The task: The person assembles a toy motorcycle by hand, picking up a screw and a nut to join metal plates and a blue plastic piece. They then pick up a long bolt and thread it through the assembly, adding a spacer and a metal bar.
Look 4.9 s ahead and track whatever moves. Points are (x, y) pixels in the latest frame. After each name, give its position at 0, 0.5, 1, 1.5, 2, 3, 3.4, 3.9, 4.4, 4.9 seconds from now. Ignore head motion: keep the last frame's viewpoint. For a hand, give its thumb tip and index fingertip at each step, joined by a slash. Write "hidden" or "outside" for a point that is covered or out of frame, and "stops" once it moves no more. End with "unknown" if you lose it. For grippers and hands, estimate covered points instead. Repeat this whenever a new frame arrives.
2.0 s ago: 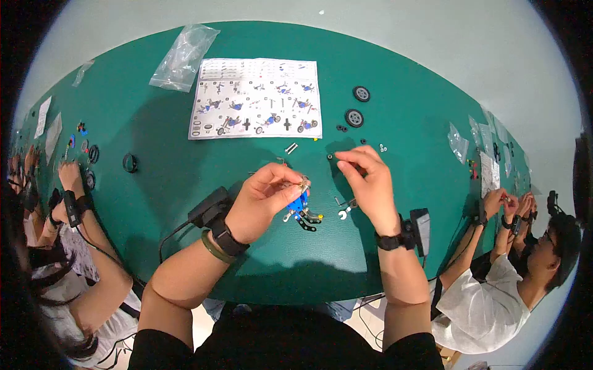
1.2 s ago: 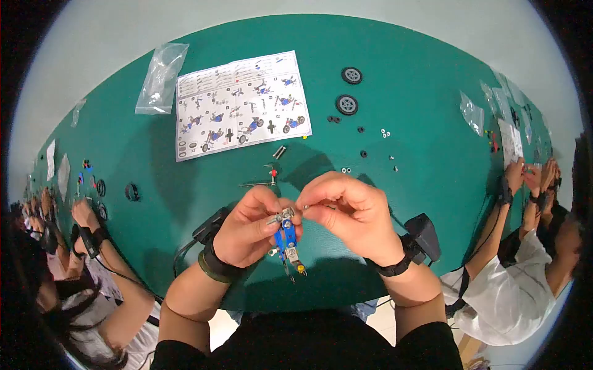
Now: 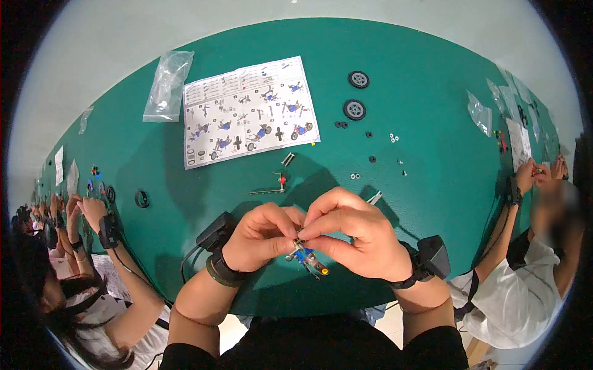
small silver lock nut: (297, 239) (330, 172) (326, 176) stops
small silver nut: (397, 138) (397, 138) (397, 137) (397, 142) (330, 203) (304, 225) (302, 236) (310, 243) (317, 248) (311, 250)
left hand: (291, 248)/(288, 236) (305, 253)/(303, 243) (300, 248)/(298, 240) (303, 251)/(303, 246) (292, 240)/(292, 231) (299, 239)/(294, 226) (298, 245)/(303, 229) (299, 250)/(306, 241) (305, 253)/(312, 247) (302, 256)/(299, 235)
right hand: (310, 246)/(303, 236) (337, 178)/(335, 169) (401, 140)/(401, 133) (402, 142)/(405, 139) (332, 210)/(323, 199) (316, 240)/(308, 227) (314, 248)/(303, 239) (315, 252)/(305, 240) (320, 252)/(317, 237) (317, 254)/(311, 244)

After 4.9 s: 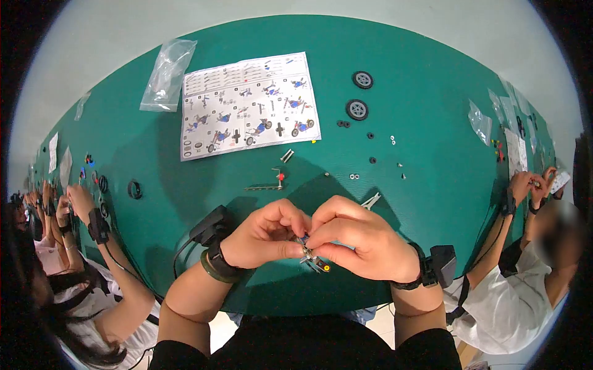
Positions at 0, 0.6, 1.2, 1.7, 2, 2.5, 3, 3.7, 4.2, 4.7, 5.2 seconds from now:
blue and metal toy motorcycle assembly: (311, 256) (305, 249) (295, 239) (295, 238) (294, 235) (298, 225) stops
small silver nut: (309, 250) (303, 231) (303, 218) (304, 216) (304, 216) (304, 210) (303, 203) stops
left hand: (299, 255)/(297, 234) (297, 244)/(295, 226) (290, 221)/(293, 207) (294, 221)/(295, 208) (295, 219)/(296, 206) (297, 215)/(295, 207) (295, 209)/(290, 203) (293, 208)/(290, 201) (291, 210)/(290, 204) (293, 212)/(293, 201) (296, 213)/(295, 200)
right hand: (315, 254)/(310, 244) (315, 242)/(311, 231) (312, 223)/(310, 212) (312, 224)/(312, 213) (310, 223)/(311, 211) (311, 215)/(312, 207) (308, 207)/(309, 200) (306, 210)/(309, 202) (304, 212)/(307, 202) (309, 208)/(308, 199) (309, 210)/(310, 202)

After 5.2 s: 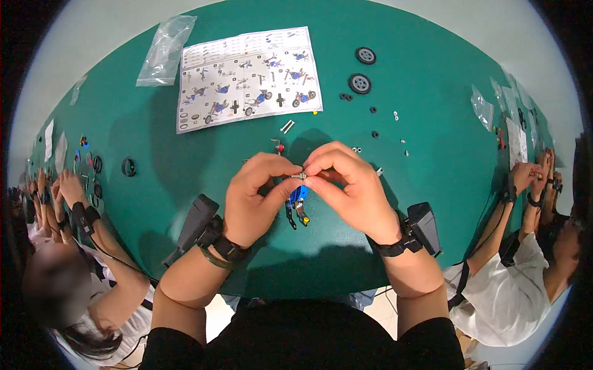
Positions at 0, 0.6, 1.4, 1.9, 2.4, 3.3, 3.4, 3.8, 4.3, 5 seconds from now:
right hand: (311, 181)/(311, 172) (311, 181)/(311, 175) (315, 179)/(316, 172) (313, 181)/(316, 175) (315, 184)/(317, 177) (320, 183)/(321, 178) (320, 182)/(322, 177) (311, 178)/(310, 173) (312, 183)/(311, 176) (313, 181)/(312, 170)

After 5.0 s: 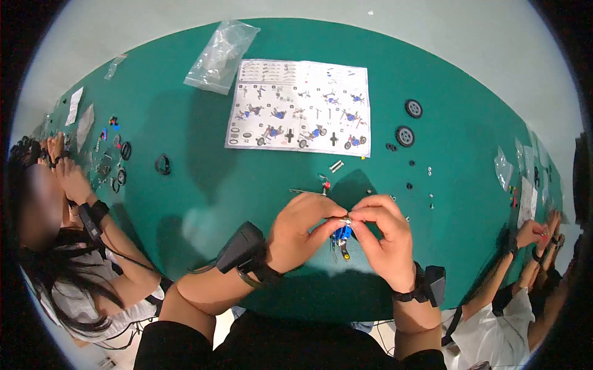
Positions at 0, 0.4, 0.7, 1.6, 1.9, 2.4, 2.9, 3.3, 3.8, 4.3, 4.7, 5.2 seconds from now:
blue and metal toy motorcycle assembly: (342, 235) (344, 235) (344, 235) (346, 241) (349, 237) (339, 226) (341, 225) (345, 225) (347, 225) (347, 223) (339, 223) (341, 223)
right hand: (354, 224)/(356, 215) (355, 224)/(357, 214) (355, 226)/(360, 217) (355, 224)/(360, 218) (354, 222)/(359, 215) (345, 231)/(349, 204) (344, 227)/(351, 206) (343, 231)/(354, 218) (341, 241)/(355, 225) (348, 232)/(355, 223) (354, 226)/(360, 216) (355, 227)/(362, 219)

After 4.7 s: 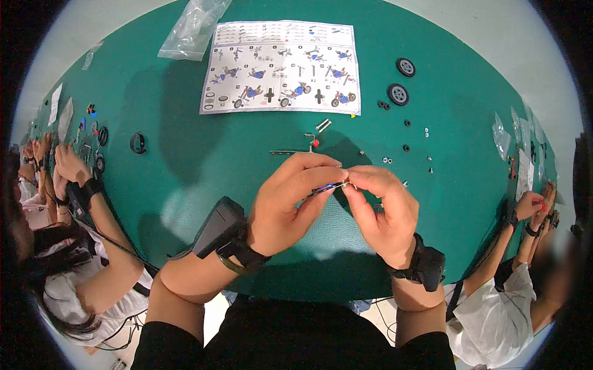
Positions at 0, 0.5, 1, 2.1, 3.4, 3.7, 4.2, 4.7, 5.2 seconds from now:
blue and metal toy motorcycle assembly: (330, 187) (331, 186) (335, 189) (333, 192) (335, 203) (334, 206) (318, 187) (334, 209) (333, 190)
thin metal hex key: hidden hidden hidden hidden hidden hidden (382, 194) (373, 193) (381, 175)
left hand: (327, 190)/(342, 173) (330, 191)/(342, 175) (332, 195)/(345, 176) (332, 196)/(340, 181) (326, 189)/(329, 174) (329, 189)/(330, 174) (302, 161)/(310, 152) (328, 189)/(331, 179) (330, 168)/(329, 161)
right hand: (347, 189)/(354, 177) (348, 190)/(356, 180) (350, 191)/(360, 181) (344, 195)/(359, 181) (342, 189)/(349, 176) (341, 189)/(347, 175) (409, 145)/(407, 141) (373, 198)/(383, 193) (393, 167)/(389, 164)

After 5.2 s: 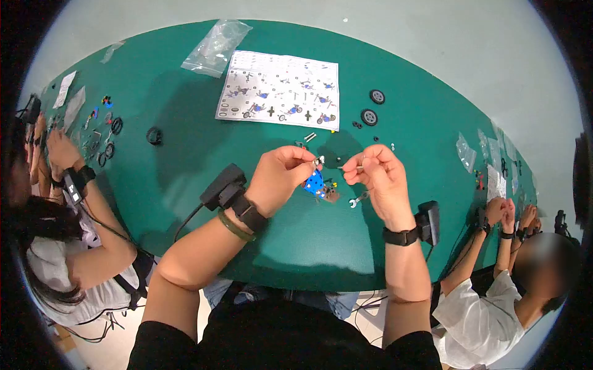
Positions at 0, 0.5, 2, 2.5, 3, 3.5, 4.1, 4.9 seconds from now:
blue and metal toy motorcycle assembly: (316, 183) (312, 177) (321, 160) stops
thin metal hex key: (352, 167) (326, 173) (323, 176) (325, 182) (325, 183) (329, 180) stops
left hand: (314, 165)/(314, 161) (309, 163)/(309, 157) (309, 169)/(319, 157) (310, 174)/(319, 162) (315, 177)/(321, 164) (315, 178)/(323, 167) (311, 175)/(321, 165) (311, 174)/(322, 165)
right hand: (361, 160)/(358, 158) (334, 178)/(333, 172) (324, 182)/(327, 184) (322, 184)/(327, 186) (321, 188)/(326, 188) (327, 186)/(333, 184) (325, 181)/(334, 180) (332, 181)/(339, 180)

